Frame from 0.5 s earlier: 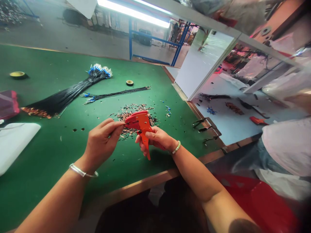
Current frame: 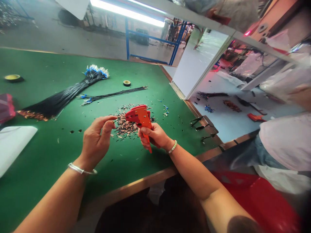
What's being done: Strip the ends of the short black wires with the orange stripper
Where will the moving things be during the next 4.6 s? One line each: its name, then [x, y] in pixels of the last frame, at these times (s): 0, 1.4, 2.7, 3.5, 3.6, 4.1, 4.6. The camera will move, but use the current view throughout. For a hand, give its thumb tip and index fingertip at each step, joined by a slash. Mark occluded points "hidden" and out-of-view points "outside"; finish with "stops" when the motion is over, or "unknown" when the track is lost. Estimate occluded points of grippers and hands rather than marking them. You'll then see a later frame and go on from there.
short black wire: [118, 117] [121, 122] [119, 119] [123, 123] [122, 123] [122, 119] [120, 123]
left hand: [111, 123]/[116, 119] [118, 128]/[121, 125] [116, 126]/[120, 122] [119, 128]/[122, 127] [119, 128]/[122, 127] [118, 128]/[122, 120] [118, 128]/[121, 125]
right hand: [141, 129]/[141, 136] [145, 131]/[136, 138] [149, 127]/[139, 132] [148, 130]/[139, 138] [147, 130]/[140, 138] [143, 130]/[139, 137] [140, 133]/[137, 136]

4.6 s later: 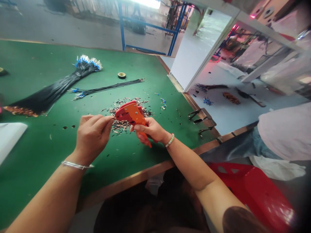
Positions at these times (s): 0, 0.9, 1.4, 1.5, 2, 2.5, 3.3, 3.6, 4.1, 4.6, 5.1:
orange wire stripper: [135, 116] [130, 146] [134, 145] [134, 145] [134, 145] [134, 145] [134, 145] [134, 145] [130, 149] [140, 124] [132, 112]
short black wire: [114, 117] [109, 113] [130, 124] [131, 124] [121, 121] [131, 124] [117, 120] [118, 117] [104, 111] [105, 112] [110, 115]
left hand: [112, 123]/[115, 120] [106, 120]/[109, 115] [123, 129]/[127, 126] [123, 129]/[126, 126] [120, 126]/[121, 123] [124, 130]/[128, 126] [117, 125]/[119, 123] [116, 123]/[118, 121] [103, 116]/[106, 115] [104, 117]/[108, 116] [110, 121]/[112, 118]
right hand: [134, 127]/[133, 130] [136, 148]/[135, 140] [136, 122]/[139, 129] [139, 120]/[144, 127] [139, 114]/[138, 115] [135, 121]/[136, 129] [158, 104]/[158, 112] [143, 112]/[141, 104] [133, 155]/[133, 129] [144, 137]/[144, 127] [129, 125]/[125, 122]

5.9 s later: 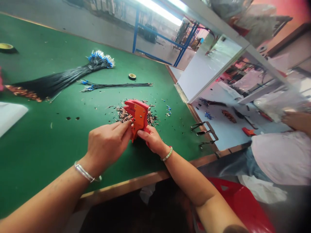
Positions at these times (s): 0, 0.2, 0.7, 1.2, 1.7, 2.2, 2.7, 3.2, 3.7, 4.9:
orange wire stripper: [139, 118] [141, 116] [140, 117] [140, 118] [145, 115] [153, 119] [149, 126] stops
short black wire: [133, 121] [134, 121] [133, 121] [133, 123] [131, 121] [125, 111] [131, 116] [131, 118] [129, 112] [131, 118]
left hand: [130, 129]/[131, 124] [130, 128]/[132, 123] [129, 127]/[132, 122] [130, 130]/[132, 125] [129, 127]/[131, 122] [120, 118]/[124, 113] [123, 122]/[128, 117] [124, 123]/[129, 120] [122, 121]/[128, 112] [123, 123]/[129, 120]
right hand: [137, 132]/[131, 127] [140, 131]/[130, 128] [140, 131]/[130, 129] [137, 131]/[134, 132] [146, 123]/[141, 127] [152, 127]/[144, 127] [148, 131]/[139, 137] [145, 132]/[139, 139] [142, 133]/[140, 137] [147, 135]/[139, 138]

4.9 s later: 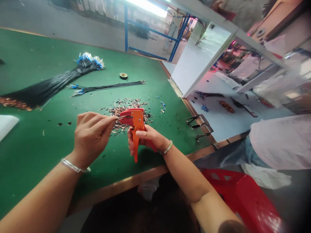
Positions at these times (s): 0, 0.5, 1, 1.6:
orange wire stripper: [138, 126] [138, 125] [138, 123] [150, 116]
right hand: [136, 134]/[130, 137] [134, 132]/[130, 137] [130, 131]/[134, 134] [149, 119]/[138, 124]

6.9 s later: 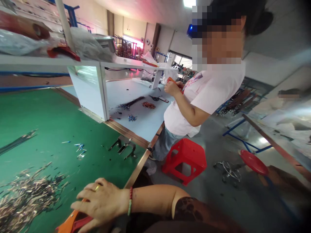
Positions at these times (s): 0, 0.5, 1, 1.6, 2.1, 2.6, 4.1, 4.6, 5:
orange wire stripper: [73, 221] [67, 227] [26, 198] [16, 218] [17, 213] [28, 207] [20, 211] [15, 225] [13, 227]
right hand: outside/[76, 210] [78, 223]/[78, 209] [29, 226]/[24, 216] outside outside/[13, 227] outside/[29, 222] [23, 227]/[17, 227] [21, 232]/outside outside

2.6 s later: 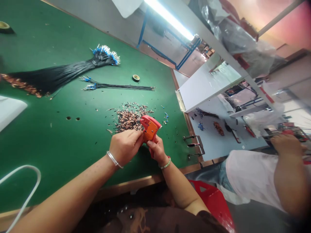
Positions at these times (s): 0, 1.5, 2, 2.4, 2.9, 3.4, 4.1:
orange wire stripper: [151, 130] [157, 131] [149, 134] [150, 135] [152, 134] [151, 136] [155, 133]
short black wire: [143, 131] [137, 121] [137, 125] [138, 126] [136, 124] [140, 127] [138, 125]
left hand: [142, 135]/[142, 136] [133, 124]/[137, 122] [135, 127]/[136, 127] [136, 127]/[136, 128] [134, 127]/[134, 127] [137, 129]/[137, 131] [135, 126]/[138, 128]
right hand: [147, 141]/[142, 135] [155, 140]/[150, 136] [152, 141]/[141, 142] [154, 142]/[142, 145] [156, 140]/[143, 143] [154, 143]/[142, 146] [156, 138]/[147, 141]

